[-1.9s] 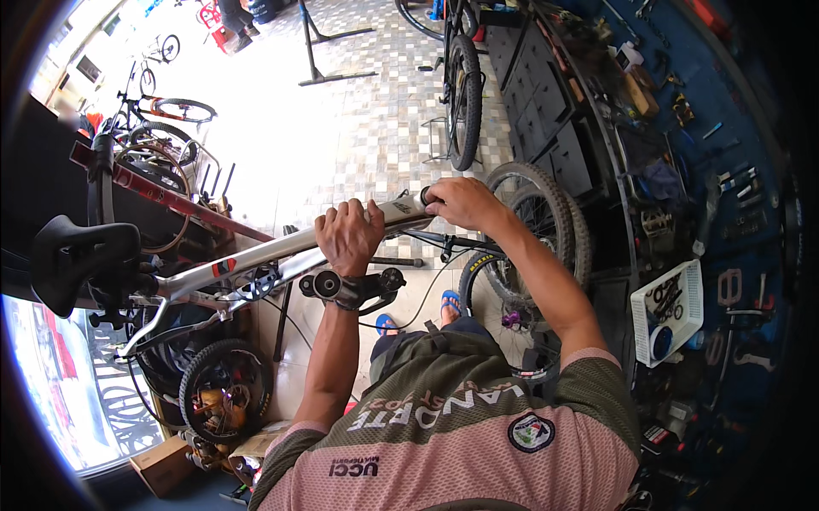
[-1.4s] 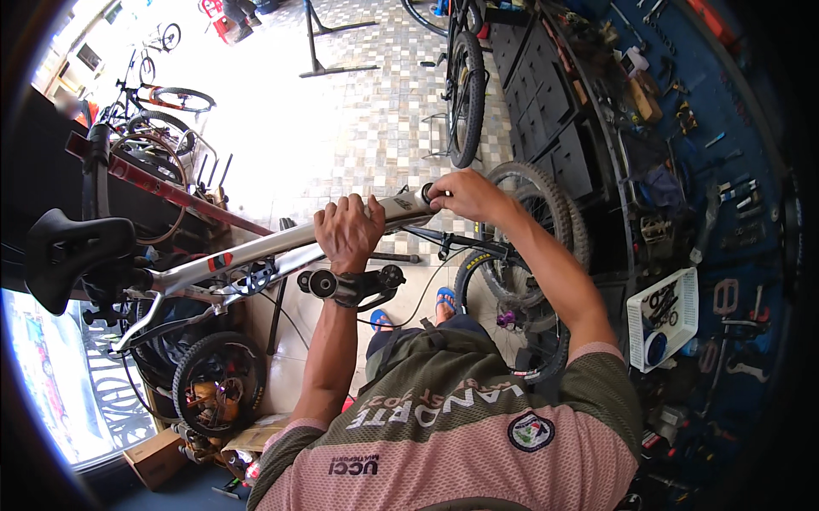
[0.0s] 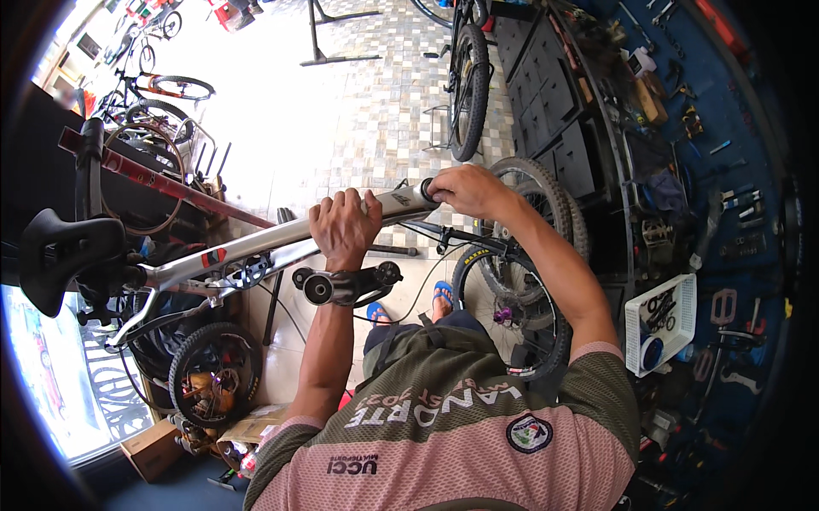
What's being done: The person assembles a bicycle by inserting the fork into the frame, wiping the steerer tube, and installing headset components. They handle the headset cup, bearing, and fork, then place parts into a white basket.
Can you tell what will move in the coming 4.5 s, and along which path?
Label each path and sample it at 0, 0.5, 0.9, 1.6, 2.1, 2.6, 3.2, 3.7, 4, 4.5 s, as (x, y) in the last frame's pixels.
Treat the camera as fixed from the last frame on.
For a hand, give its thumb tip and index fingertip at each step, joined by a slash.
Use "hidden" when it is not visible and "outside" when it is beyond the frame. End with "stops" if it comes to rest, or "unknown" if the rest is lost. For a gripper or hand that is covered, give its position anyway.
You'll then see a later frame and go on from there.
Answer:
left hand: (367, 193)/(356, 207) (366, 193)/(355, 207) (366, 194)/(356, 208) (363, 194)/(354, 209) (364, 195)/(355, 209) (363, 195)/(355, 207) (338, 190)/(324, 205) (337, 193)/(321, 206) (338, 193)/(323, 206) (351, 197)/(341, 209)
right hand: (438, 199)/(432, 192) (438, 196)/(432, 193) (436, 199)/(432, 195) (450, 168)/(445, 159) (456, 205)/(435, 193) (460, 245)/(449, 239) (649, 336)/(667, 336) (633, 347)/(647, 356) (632, 350)/(645, 358) (601, 303)/(617, 266)

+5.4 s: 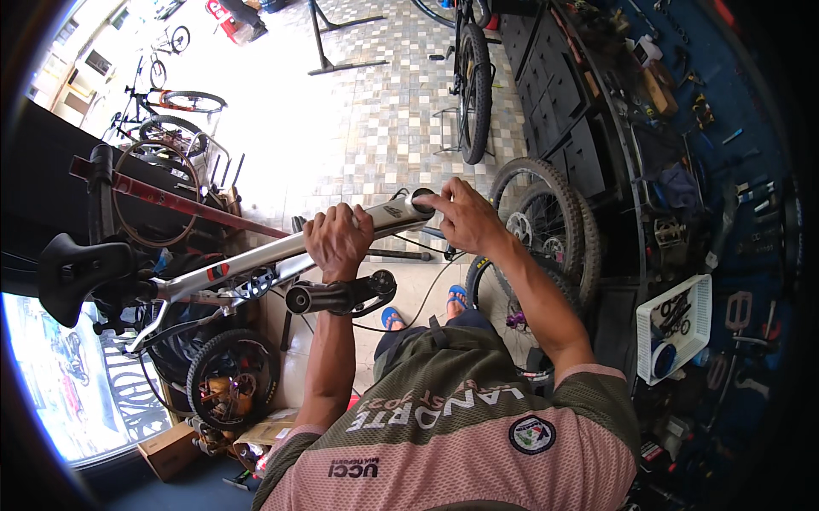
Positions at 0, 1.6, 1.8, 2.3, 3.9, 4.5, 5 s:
left hand: (356, 207)/(349, 220) (356, 210)/(349, 223) (356, 209)/(349, 219) (341, 205)/(330, 219) (356, 209)/(348, 221) stops
right hand: (447, 220)/(423, 201) (447, 218)/(428, 202) (451, 224)/(436, 203) (619, 289)/(636, 287) (496, 244)/(476, 214) (454, 196)/(428, 186) (468, 220)/(438, 200)

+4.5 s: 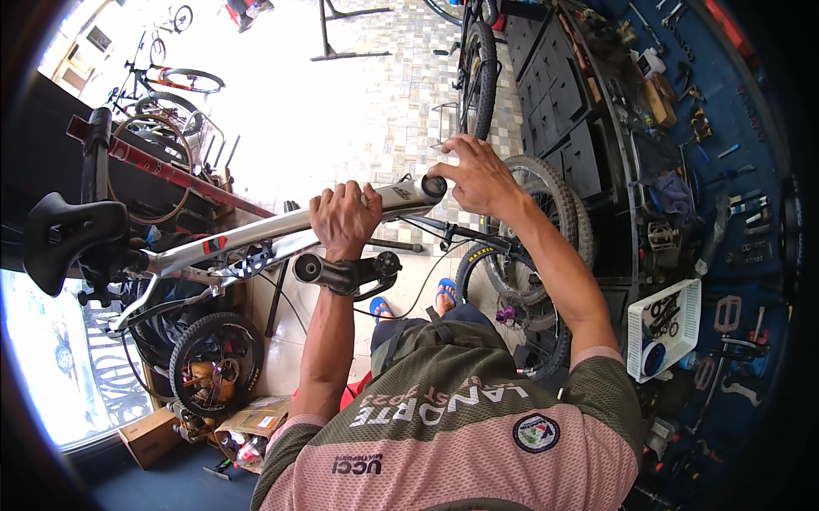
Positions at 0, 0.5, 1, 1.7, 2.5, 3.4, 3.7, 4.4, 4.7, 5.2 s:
black suspension fork: (346, 275) (346, 275) (346, 275) (345, 275) (343, 273) (346, 265) (362, 269) (413, 273) (443, 275) (477, 282)
right hand: (461, 183)/(436, 170) (473, 207)/(446, 185) (477, 208)/(446, 190) (472, 212)/(439, 193) (462, 224)/(441, 193) (398, 246)/(403, 220) (447, 252)/(439, 234) (494, 244)/(484, 238) (582, 283)/(587, 274) (656, 358)/(672, 353)

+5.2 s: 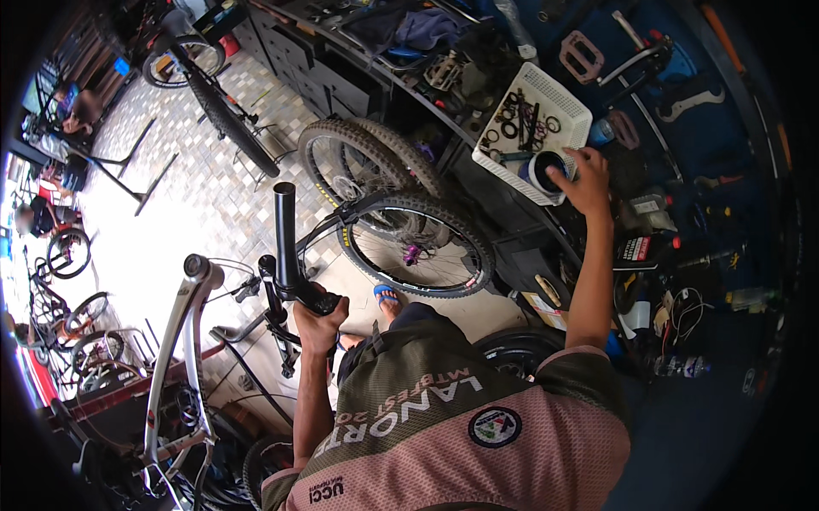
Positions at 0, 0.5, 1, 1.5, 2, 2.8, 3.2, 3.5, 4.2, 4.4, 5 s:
black suspension fork: (294, 289) (309, 282) (316, 279) (297, 280) (294, 283) (301, 309) (310, 314) (312, 312) (320, 317) (316, 311) (292, 281)
left hand: (346, 301)/(327, 297) (364, 299)/(341, 291) (368, 298)/(347, 295) (351, 303)/(331, 287) (350, 307)/(337, 296) (361, 341)/(339, 329) (368, 356)/(346, 336) (370, 353)/(348, 334) (376, 367)/(357, 339) (373, 356)/(352, 334) (348, 303)/(331, 294)
right hand: (551, 170)/(566, 149) (529, 197)/(555, 173) (469, 206)/(462, 172) (328, 287)/(291, 281) (308, 288)/(276, 277) (307, 247)/(285, 258) (281, 298)/(289, 309) (291, 294)/(296, 300) (316, 290)/(300, 313) (327, 272)/(302, 292) (351, 291)/(309, 264)

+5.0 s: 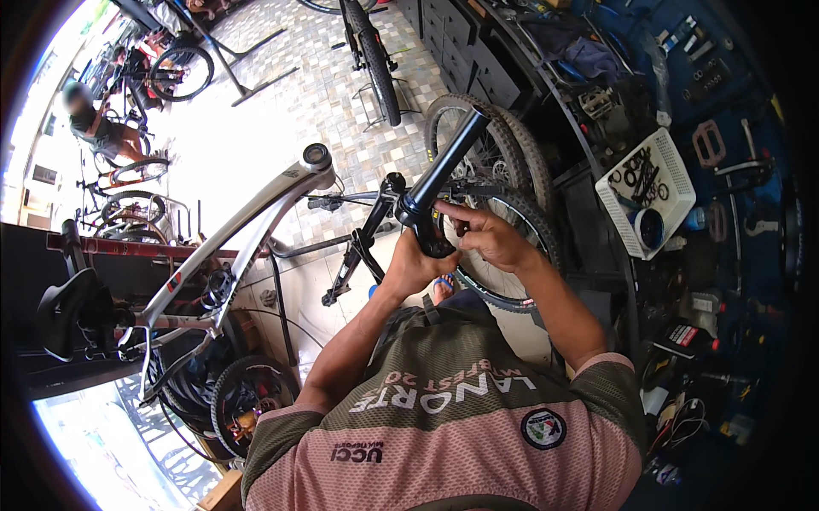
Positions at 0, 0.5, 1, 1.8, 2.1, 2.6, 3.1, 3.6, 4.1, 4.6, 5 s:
black suspension fork: (412, 212) (410, 216) (412, 221) (408, 236) (408, 236) (422, 228) (383, 238) (350, 254) (336, 248) stops
headset bearing ring: (663, 192) (663, 192) (663, 192) (670, 178) (654, 174) (600, 164) (423, 153) (338, 195) (323, 248) (329, 245) (331, 247)
left hand: (457, 256)/(442, 241) (448, 259)/(437, 237) (448, 269)/(429, 249) (445, 273)/(429, 258) (449, 273)/(433, 254) (463, 277)/(447, 257) (429, 284)/(413, 264) (396, 296)/(380, 277) (386, 286)/(368, 268) (388, 281)/(374, 267) (392, 284)/(378, 267)
right hand: (462, 246)/(433, 205) (440, 235)/(410, 190) (460, 224)/(408, 220) (660, 190)/(670, 176) (655, 197)/(666, 176) (673, 192)/(681, 173) (455, 136)/(439, 83) (352, 165)/(332, 129) (349, 252)/(345, 182) (347, 250)/(341, 191) (338, 254)/(345, 200)

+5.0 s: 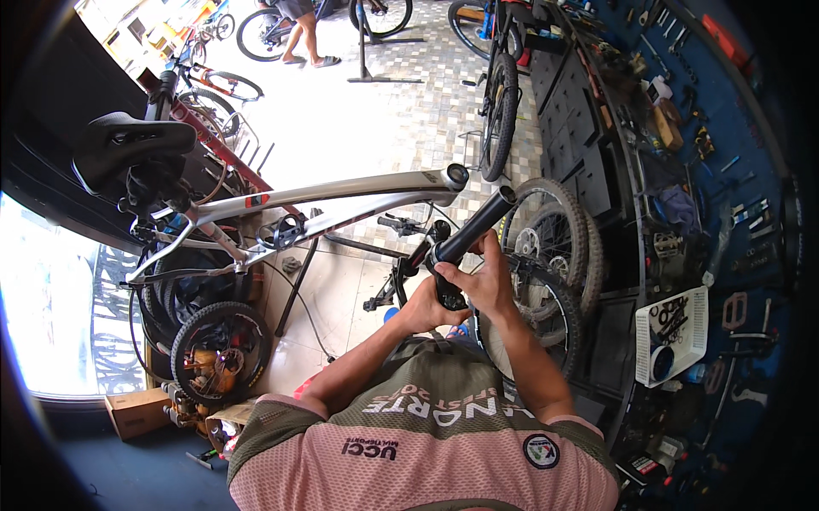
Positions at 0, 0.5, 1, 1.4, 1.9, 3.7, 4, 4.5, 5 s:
black suspension fork: (440, 261) (457, 266) (478, 279) (496, 289) (499, 288) (474, 271) (474, 269) (474, 277) (484, 310)
headset bearing ring: (440, 258) (470, 266) hidden hidden hidden (489, 271) (491, 269) (491, 275) (492, 308)
left hand: (468, 314)/(461, 295) (481, 321)/(474, 302) (485, 323)/(483, 306) (498, 336)/(498, 315) (505, 338)/(501, 317) (493, 325)/(487, 306) (489, 327)/(484, 305) (486, 337)/(481, 315) (473, 372)/(480, 345)
right hand: (441, 267)/(468, 226) (451, 276)/(492, 229) (648, 332)/(672, 329) (637, 357)/(657, 359) (637, 356)/(656, 359) (517, 298)/(495, 274) (517, 296)/(514, 258) (522, 303)/(516, 273) (526, 285)/(498, 292)

